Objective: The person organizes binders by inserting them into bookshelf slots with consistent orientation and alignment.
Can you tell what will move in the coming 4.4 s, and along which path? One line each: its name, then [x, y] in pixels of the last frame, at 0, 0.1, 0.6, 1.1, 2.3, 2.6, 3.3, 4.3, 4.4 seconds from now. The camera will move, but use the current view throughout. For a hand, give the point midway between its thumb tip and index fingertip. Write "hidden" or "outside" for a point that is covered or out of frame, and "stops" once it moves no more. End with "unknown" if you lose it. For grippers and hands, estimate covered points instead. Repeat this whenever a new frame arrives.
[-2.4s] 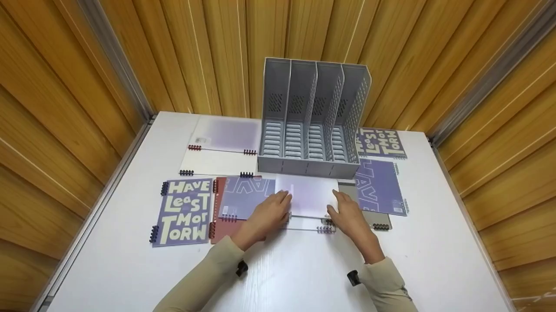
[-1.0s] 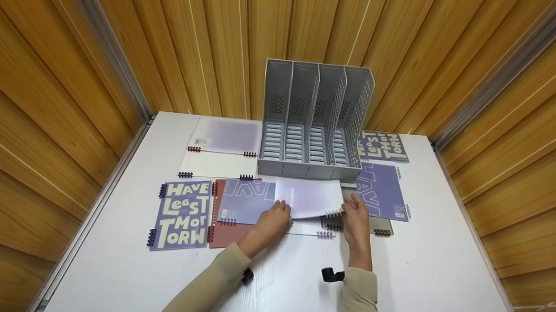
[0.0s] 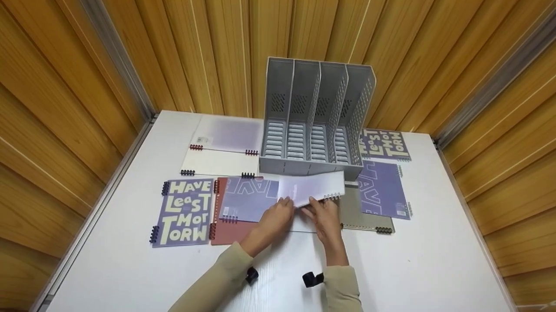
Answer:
translucent lilac notebook: [312, 188] [312, 187] [320, 174] [338, 169] [370, 126] [362, 125] [354, 121] stops
left hand: [295, 209] [296, 209] [302, 197] [267, 160] stops
right hand: [318, 198] [317, 198] [323, 197] [342, 197] [372, 148] [364, 146] [355, 140] stops

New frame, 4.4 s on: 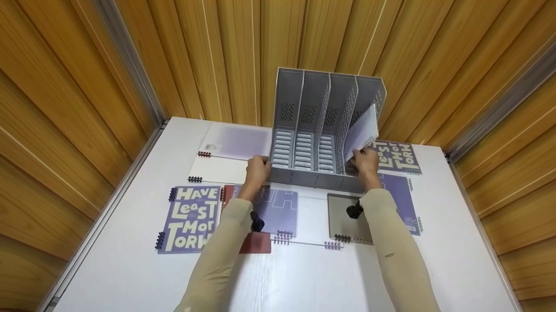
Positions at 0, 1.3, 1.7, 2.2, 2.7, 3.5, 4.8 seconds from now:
translucent lilac notebook: [361, 133] [377, 136] stops
purple notebook with outlined HAVE lettering: [272, 211] [272, 211] [266, 211] [266, 210] [267, 211] [278, 199] [300, 197]
left hand: [273, 168] [255, 215] [249, 223] [248, 226] [247, 227] [265, 230] [286, 227]
right hand: [360, 151] [317, 212] [309, 216] [308, 215] [304, 211] [278, 220] [297, 220]

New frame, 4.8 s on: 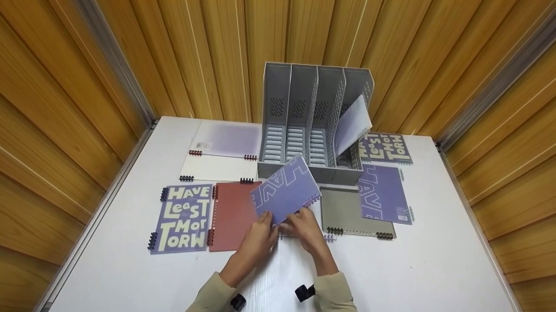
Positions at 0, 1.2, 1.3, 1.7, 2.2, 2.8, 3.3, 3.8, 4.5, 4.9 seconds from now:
purple notebook with outlined HAVE lettering: [286, 190] [324, 181] [327, 182] [339, 177] [345, 172] [369, 154] [373, 140] [366, 127] [357, 128] [359, 127]
left hand: [278, 222] [261, 186] [262, 182] [265, 166] [267, 162] stops
right hand: [289, 214] [328, 211] [331, 214] [349, 215] [350, 210] [367, 181] [368, 171] [364, 158] stops

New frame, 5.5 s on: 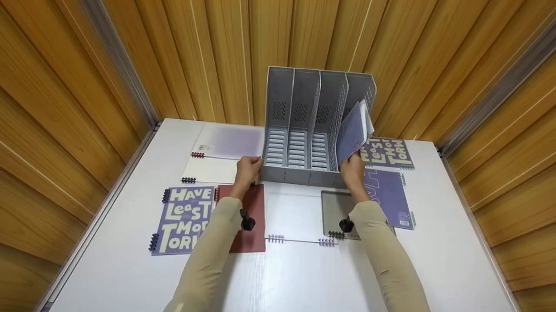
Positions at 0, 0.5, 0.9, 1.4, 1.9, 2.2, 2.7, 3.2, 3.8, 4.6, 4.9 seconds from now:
left hand: [268, 165] [268, 165] [267, 165] [268, 164] [268, 164] [268, 164] [268, 164] [263, 170] [221, 198] [220, 201] [216, 200]
right hand: [352, 158] [352, 158] [353, 153] [351, 153] [352, 151] [359, 152] [358, 179] [349, 203] [306, 212] [248, 224] [247, 223]

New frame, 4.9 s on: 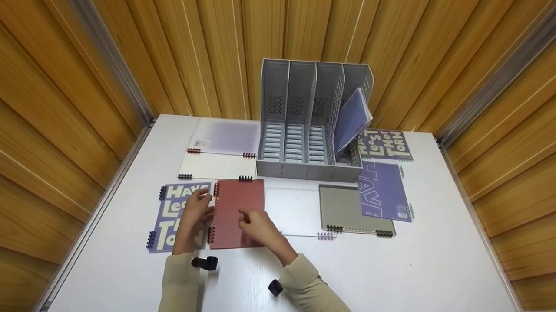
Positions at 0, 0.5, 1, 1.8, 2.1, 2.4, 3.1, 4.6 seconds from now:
red notebook: [238, 213] [239, 212] [242, 209] [248, 202] [250, 197] [252, 196] [251, 185] [281, 175]
left hand: [213, 196] [217, 201] [228, 200] [242, 197] [247, 196] [256, 198] [268, 200] [282, 191]
right hand: [244, 219] [245, 220] [245, 220] [246, 214] [248, 210] [252, 207] [261, 201] [292, 192]

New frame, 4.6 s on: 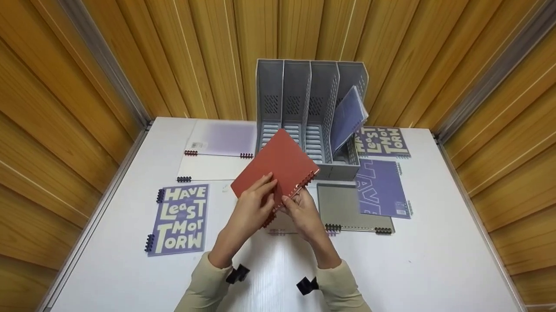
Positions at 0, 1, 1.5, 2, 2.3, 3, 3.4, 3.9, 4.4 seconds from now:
red notebook: [275, 175] [312, 165] [321, 158] [344, 142] [356, 127] [330, 121] [323, 125] [322, 123] [321, 118]
left hand: [279, 191] [262, 162] stops
right hand: [289, 192] [321, 186] [331, 181] [348, 168] [356, 152] [334, 140] [328, 142] [323, 142] [323, 137]

